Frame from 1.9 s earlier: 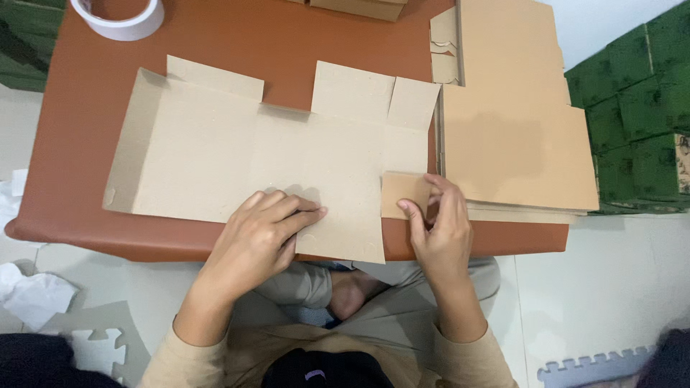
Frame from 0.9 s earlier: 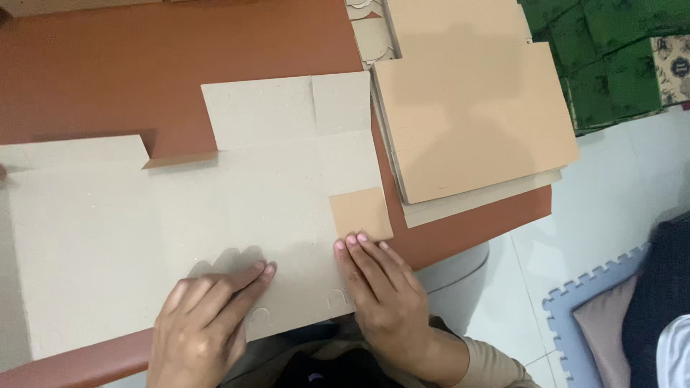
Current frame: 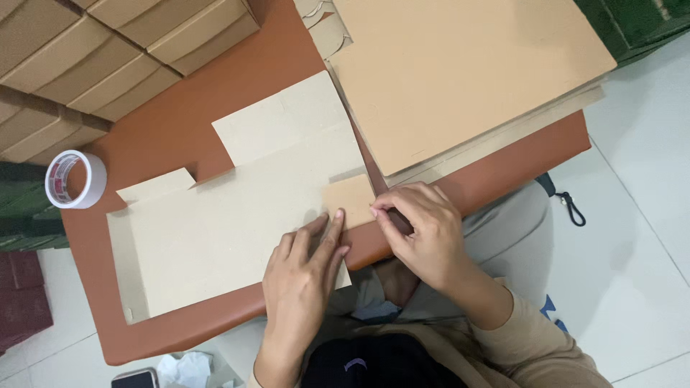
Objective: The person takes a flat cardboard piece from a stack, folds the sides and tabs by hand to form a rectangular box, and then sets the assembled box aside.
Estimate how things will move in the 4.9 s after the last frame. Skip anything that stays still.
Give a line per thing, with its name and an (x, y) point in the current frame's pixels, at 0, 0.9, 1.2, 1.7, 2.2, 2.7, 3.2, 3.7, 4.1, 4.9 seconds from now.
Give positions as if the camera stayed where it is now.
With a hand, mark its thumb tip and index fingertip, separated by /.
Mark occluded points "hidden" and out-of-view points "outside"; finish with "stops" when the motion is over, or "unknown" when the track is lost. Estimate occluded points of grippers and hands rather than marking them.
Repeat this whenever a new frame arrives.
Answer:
brown cardboard box blank: (243, 216) (238, 214) (237, 207) (227, 218) (229, 223) (214, 218) (216, 215) (194, 240) (212, 230) (218, 245)
left hand: (344, 246)/(340, 210) (346, 247)/(344, 211) (342, 245)/(330, 206) (345, 294)/(311, 220) (263, 263)/(272, 257) (257, 248)/(235, 226) (242, 248)/(250, 238) (203, 318)/(162, 269) (220, 304)/(191, 267) (231, 290)/(220, 271)
right hand: (378, 206)/(376, 209) (349, 252)/(345, 231) (343, 246)/(338, 226) (370, 232)/(369, 217) (336, 249)/(325, 237) (314, 225)/(316, 213) (282, 260)/(274, 255) (241, 302)/(219, 269) (248, 281)/(240, 265) (244, 278)/(236, 281)

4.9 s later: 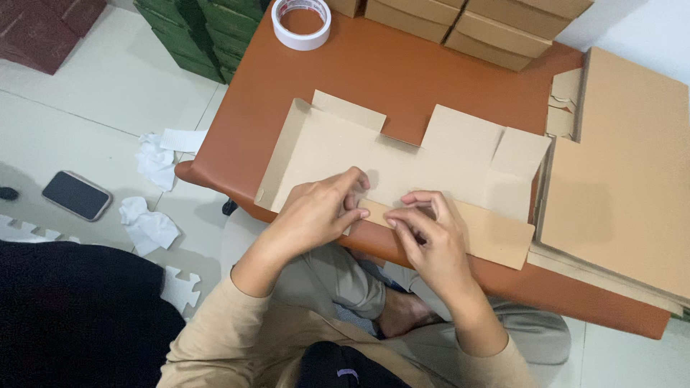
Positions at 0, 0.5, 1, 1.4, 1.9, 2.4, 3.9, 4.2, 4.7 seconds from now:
brown cardboard box blank: (397, 178) (393, 174) (390, 175) (388, 176) (384, 176) (378, 171) (400, 183) (412, 190) (415, 188)
left hand: (362, 216)/(365, 195) (354, 204)/(356, 209) (281, 214)/(287, 187) (287, 187)/(283, 187) (287, 197)/(288, 189) (258, 206)/(265, 182) (265, 178)/(269, 153) (279, 175)/(270, 157) (420, 232)/(427, 202)
right hand: (394, 219)/(389, 215) (378, 239)/(366, 221) (336, 236)/(336, 208) (336, 209)/(339, 208) (341, 225)/(331, 213) (294, 207)/(288, 196) (272, 215)/(256, 191) (441, 281)/(445, 263) (502, 272)/(548, 244)

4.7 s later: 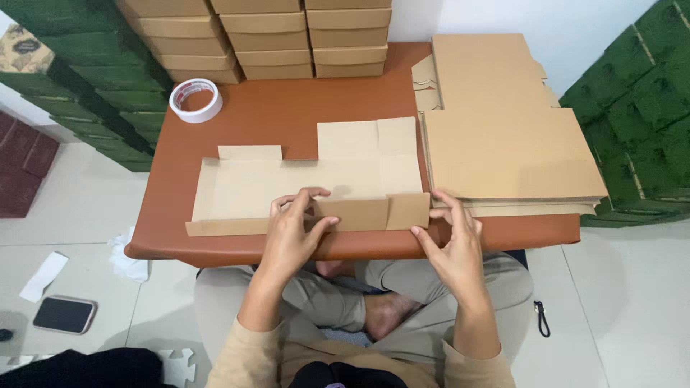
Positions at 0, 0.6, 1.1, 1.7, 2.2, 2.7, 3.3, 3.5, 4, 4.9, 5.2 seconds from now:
brown cardboard box blank: (313, 189) (307, 187) (307, 190) (296, 186) (295, 183) (295, 183) (294, 187) (294, 186) (297, 185) (314, 195) (328, 180)
left hand: (334, 223)/(327, 196) (330, 223)/(323, 221) (354, 227)/(358, 231) (371, 230)/(372, 235) (371, 236)/(372, 236) (365, 231)/(371, 236) (363, 230)/(370, 233) (361, 228)/(371, 232) (369, 232)/(373, 226) (297, 256)/(305, 268) (220, 228)/(242, 214)
right hand: (415, 231)/(434, 193) (420, 221)/(425, 221) (396, 217)/(381, 206) (388, 215)/(376, 219) (388, 219)/(374, 221) (390, 222)/(376, 221) (392, 218)/(370, 222) (383, 215)/(371, 222) (385, 218)/(380, 224) (426, 203)/(391, 175) (409, 210)/(387, 210)

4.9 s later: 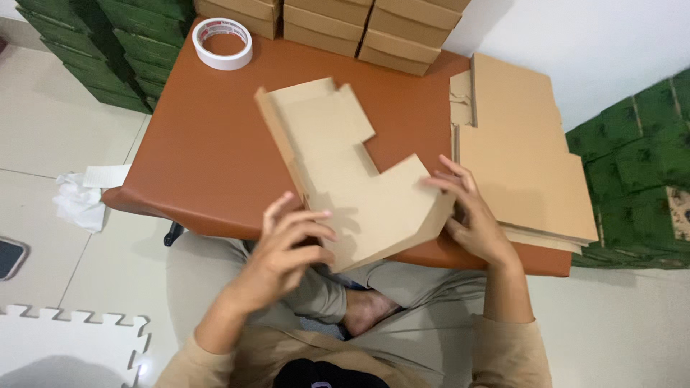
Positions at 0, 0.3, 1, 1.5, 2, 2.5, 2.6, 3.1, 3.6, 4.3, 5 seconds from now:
brown cardboard box blank: (345, 185) (357, 172) (357, 160) (349, 154) stops
left hand: (322, 247)/(329, 261) (246, 200)/(277, 190) (325, 221)/(330, 219) (312, 212)/(311, 213) (306, 209)/(307, 209) (309, 207)/(309, 210) stops
right hand: (447, 217)/(425, 183) (431, 221)/(415, 217) (356, 238)/(353, 240) (331, 228)/(330, 233) (321, 229)/(322, 227) (325, 226)/(326, 232) (325, 223)/(326, 231) (325, 217)/(321, 220) (325, 218)/(320, 218) (328, 219)/(319, 225) (323, 219)/(319, 222)

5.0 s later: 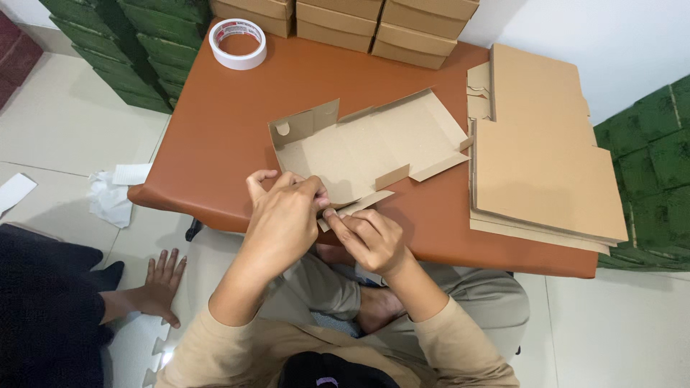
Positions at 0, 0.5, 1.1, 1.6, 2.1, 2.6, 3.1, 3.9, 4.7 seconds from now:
brown cardboard box blank: (363, 152) (362, 151) (358, 145) (362, 140) (361, 148) (362, 157) (370, 149) (349, 137) (329, 136)
left hand: (323, 200)/(320, 208) (324, 201)/(325, 206) (326, 225)/(324, 215) (317, 224)/(319, 214) (320, 219)/(312, 217) (316, 210)/(312, 201) (351, 205)/(350, 205) (348, 203)/(343, 200) (352, 197)/(350, 190)
right hand: (335, 215)/(331, 218) (339, 217)/(333, 218) (343, 207)/(335, 196) (327, 209)/(329, 210) (324, 203)/(328, 205) (398, 200)/(398, 178) (400, 187)/(398, 184) (367, 209)/(361, 208) (360, 205)/(355, 200)

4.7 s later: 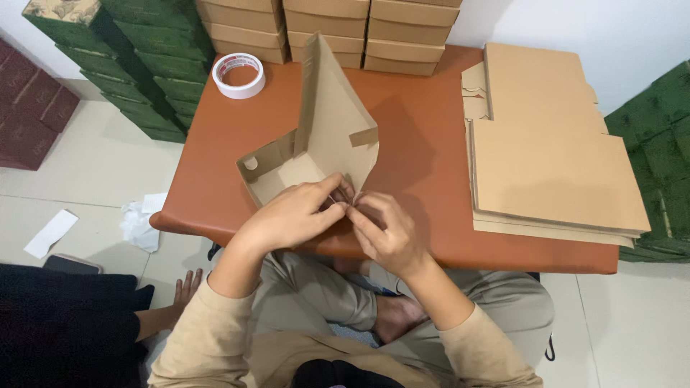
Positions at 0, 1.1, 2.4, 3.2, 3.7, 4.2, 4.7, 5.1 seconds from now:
brown cardboard box blank: (318, 151) (322, 157) (319, 150) (318, 150) (319, 152) (316, 154) (319, 157) (307, 163)
left hand: (343, 207)/(345, 200) (358, 211)/(317, 157) (328, 194)/(330, 199) (327, 197)/(329, 201) (329, 193)/(331, 199) (328, 192)/(332, 199) (332, 201)/(337, 205) (330, 205)/(333, 204)
right hand: (355, 214)/(349, 209) (372, 154)/(358, 172) (344, 214)/(345, 214) (339, 216)/(342, 217) (337, 215)/(342, 220) (337, 212)/(342, 219) (343, 218)/(341, 217) (350, 204)/(340, 202)

